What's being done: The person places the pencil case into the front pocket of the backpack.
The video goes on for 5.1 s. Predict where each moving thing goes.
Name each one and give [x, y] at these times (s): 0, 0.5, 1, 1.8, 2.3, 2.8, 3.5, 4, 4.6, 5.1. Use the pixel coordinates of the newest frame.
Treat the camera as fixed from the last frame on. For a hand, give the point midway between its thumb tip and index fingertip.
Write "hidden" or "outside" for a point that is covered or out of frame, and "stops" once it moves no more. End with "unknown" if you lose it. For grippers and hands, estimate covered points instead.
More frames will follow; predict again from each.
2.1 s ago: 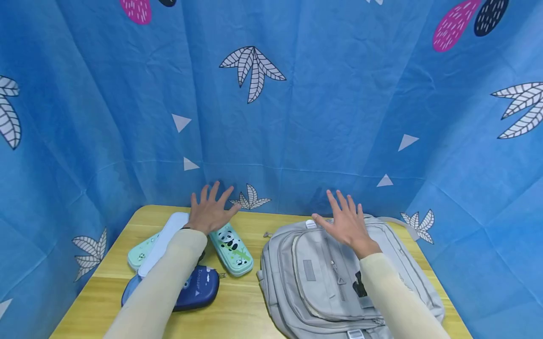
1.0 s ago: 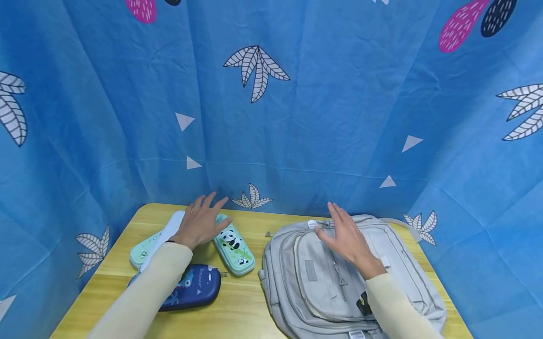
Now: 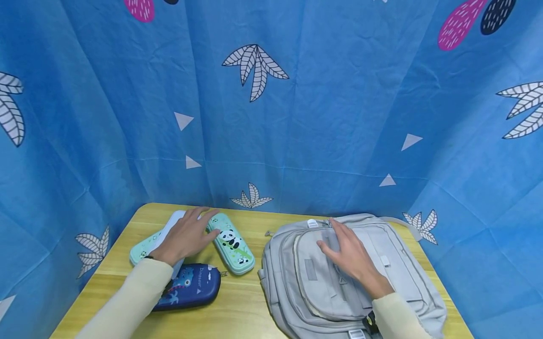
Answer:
left hand: [221, 219] [211, 224] [195, 233] [175, 246] [174, 252] [173, 256] stops
right hand: [326, 228] [326, 237] [326, 249] [312, 274] [306, 281] [304, 281] [303, 281] stops

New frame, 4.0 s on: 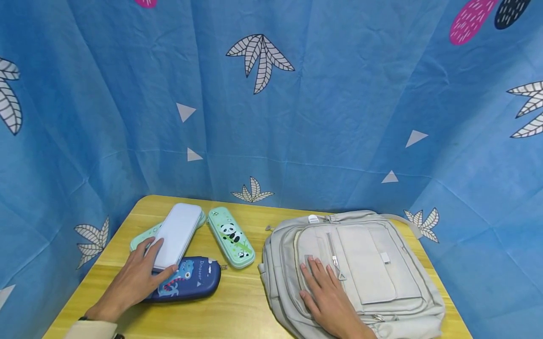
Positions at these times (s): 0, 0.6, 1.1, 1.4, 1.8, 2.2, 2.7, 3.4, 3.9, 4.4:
right hand: [303, 277] [302, 275] [302, 274] [301, 275] [303, 273] [308, 268] [320, 258] [343, 248] [355, 249] [365, 251]

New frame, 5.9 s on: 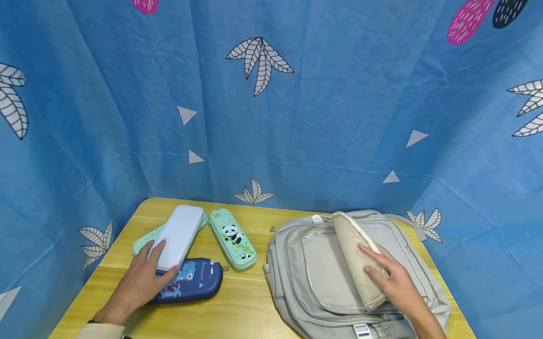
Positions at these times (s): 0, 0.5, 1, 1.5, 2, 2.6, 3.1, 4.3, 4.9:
pale lavender pencil case: [178, 237] [178, 237] [178, 237] [184, 234] [205, 237] [231, 243] [252, 249] [303, 268] [317, 276]
left hand: [175, 253] [176, 251] [174, 252] [178, 250] [196, 251] [219, 254] [239, 258] [284, 273] [297, 280]

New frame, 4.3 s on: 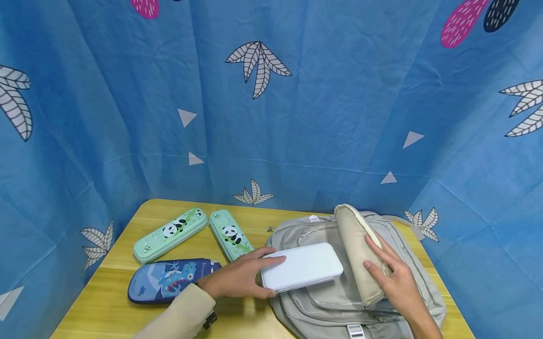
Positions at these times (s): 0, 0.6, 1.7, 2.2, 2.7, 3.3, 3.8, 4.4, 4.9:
pale lavender pencil case: [302, 267] [316, 275] [338, 283] [340, 283] [339, 283] [338, 282] [345, 281] stops
left hand: [283, 272] [296, 280] [321, 286] [324, 286] [318, 287] [313, 285] [327, 284] [334, 283] [328, 278]

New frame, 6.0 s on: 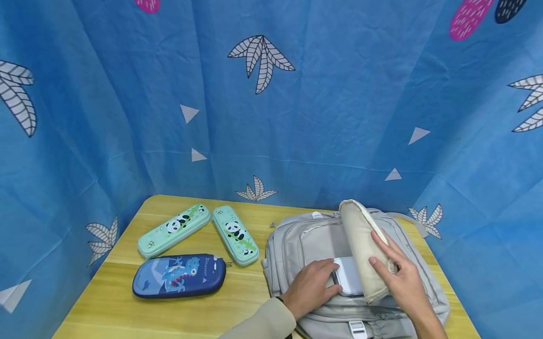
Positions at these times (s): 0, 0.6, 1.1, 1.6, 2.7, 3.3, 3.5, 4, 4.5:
left hand: [341, 275] [346, 274] [342, 273] [326, 271] [287, 263] [261, 260] [251, 259] [232, 259] [212, 263]

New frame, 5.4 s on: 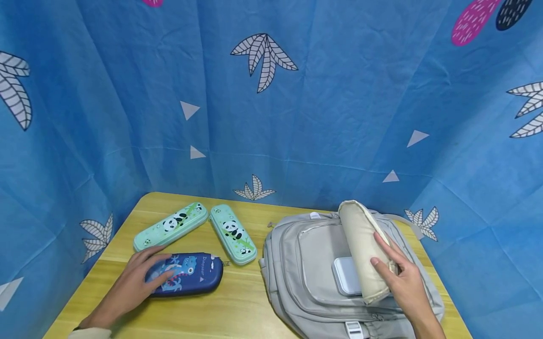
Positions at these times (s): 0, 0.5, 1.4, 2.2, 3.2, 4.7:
dark blue dinosaur pencil case: [176, 274] [176, 274] [176, 274] [172, 273] [181, 269] [259, 239]
left hand: [178, 262] [167, 268] [162, 278] [155, 274] [162, 270] [240, 240]

